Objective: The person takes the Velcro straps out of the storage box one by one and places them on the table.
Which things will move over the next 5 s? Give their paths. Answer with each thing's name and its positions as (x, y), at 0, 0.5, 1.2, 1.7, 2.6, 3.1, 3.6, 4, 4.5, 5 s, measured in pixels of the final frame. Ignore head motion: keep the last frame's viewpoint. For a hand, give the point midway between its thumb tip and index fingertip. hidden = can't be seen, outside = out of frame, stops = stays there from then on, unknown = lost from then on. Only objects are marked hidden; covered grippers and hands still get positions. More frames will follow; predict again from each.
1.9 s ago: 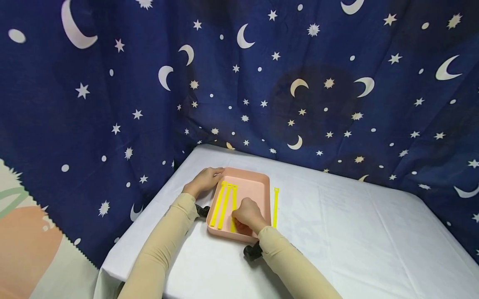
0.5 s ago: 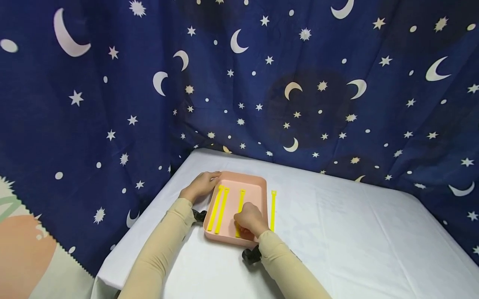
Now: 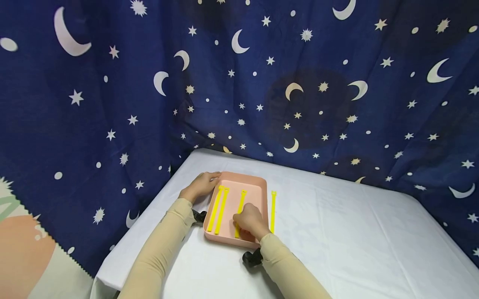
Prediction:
yellow Velcro strap: (239, 213) (238, 213) (241, 212) (244, 210) (251, 205) (254, 205) (259, 202) (262, 201) (269, 198) (275, 199)
right hand: (246, 221) (247, 220) (251, 216) (254, 213) (261, 209) (263, 208) (268, 206) (271, 205) (278, 202) (285, 204)

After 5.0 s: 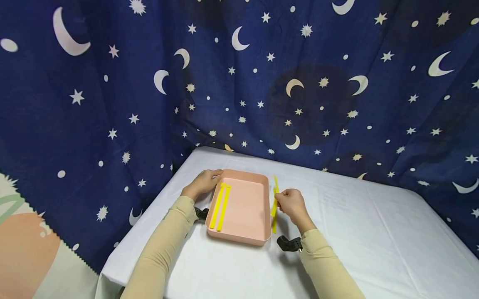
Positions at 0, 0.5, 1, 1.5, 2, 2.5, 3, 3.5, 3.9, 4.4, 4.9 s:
yellow Velcro strap: (276, 196) (283, 201) (284, 207) (283, 210) stops
right hand: (287, 200) (292, 205) (294, 211) (291, 217) (291, 219) (290, 219) (290, 219) (292, 212) (288, 203) (278, 198) (269, 197)

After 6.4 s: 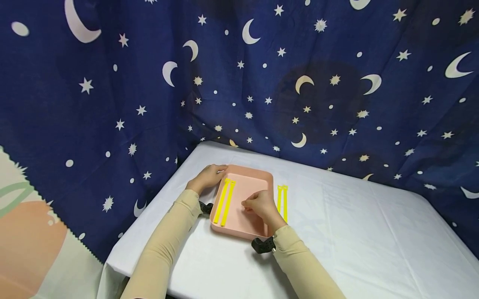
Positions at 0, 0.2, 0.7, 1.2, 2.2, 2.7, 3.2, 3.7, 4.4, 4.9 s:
yellow Velcro strap: (228, 203) (228, 203) (228, 203) (228, 203) (234, 203) (237, 204) (237, 204) (238, 204) (241, 202) (250, 198)
right hand: (250, 205) (246, 208) (241, 212) (234, 213) (246, 212) (247, 211) (247, 212) (247, 212) (250, 209) (260, 204)

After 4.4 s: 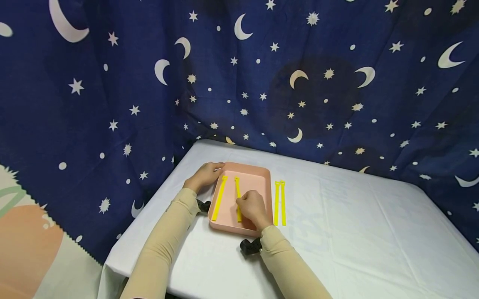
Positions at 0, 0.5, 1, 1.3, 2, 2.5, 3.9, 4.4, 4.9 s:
yellow Velcro strap: (239, 199) (247, 195) (255, 192) (260, 191) (267, 191) (272, 191) (301, 194) (302, 200) (297, 203)
right hand: (248, 206) (257, 201) (264, 198) (269, 196) (275, 195) (283, 195) (309, 196) (311, 206) (307, 210)

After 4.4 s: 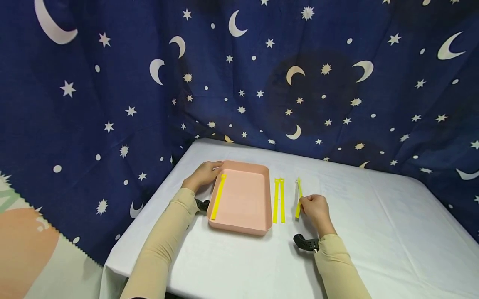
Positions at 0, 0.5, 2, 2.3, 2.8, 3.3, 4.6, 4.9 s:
yellow Velcro strap: (301, 198) (295, 201) stops
right hand: (310, 204) (306, 208) (305, 211) (306, 214) (305, 213) (301, 200) (241, 214) (233, 216)

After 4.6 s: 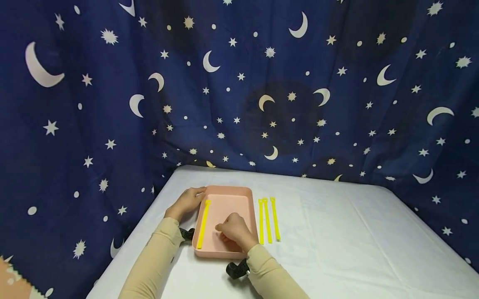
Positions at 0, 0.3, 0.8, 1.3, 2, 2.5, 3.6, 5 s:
right hand: (225, 233) (216, 236) (210, 236) (208, 238) (207, 238) (209, 236) (212, 232) (219, 226)

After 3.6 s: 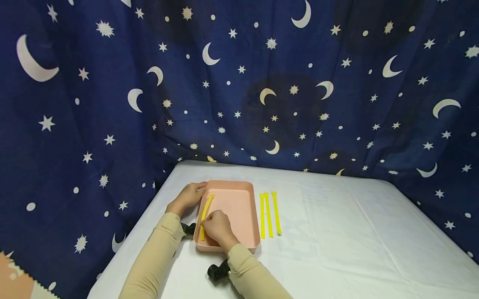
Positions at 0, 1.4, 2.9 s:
yellow Velcro strap: (204, 217) (213, 216) (233, 209)
right hand: (213, 228) (220, 222) (241, 212)

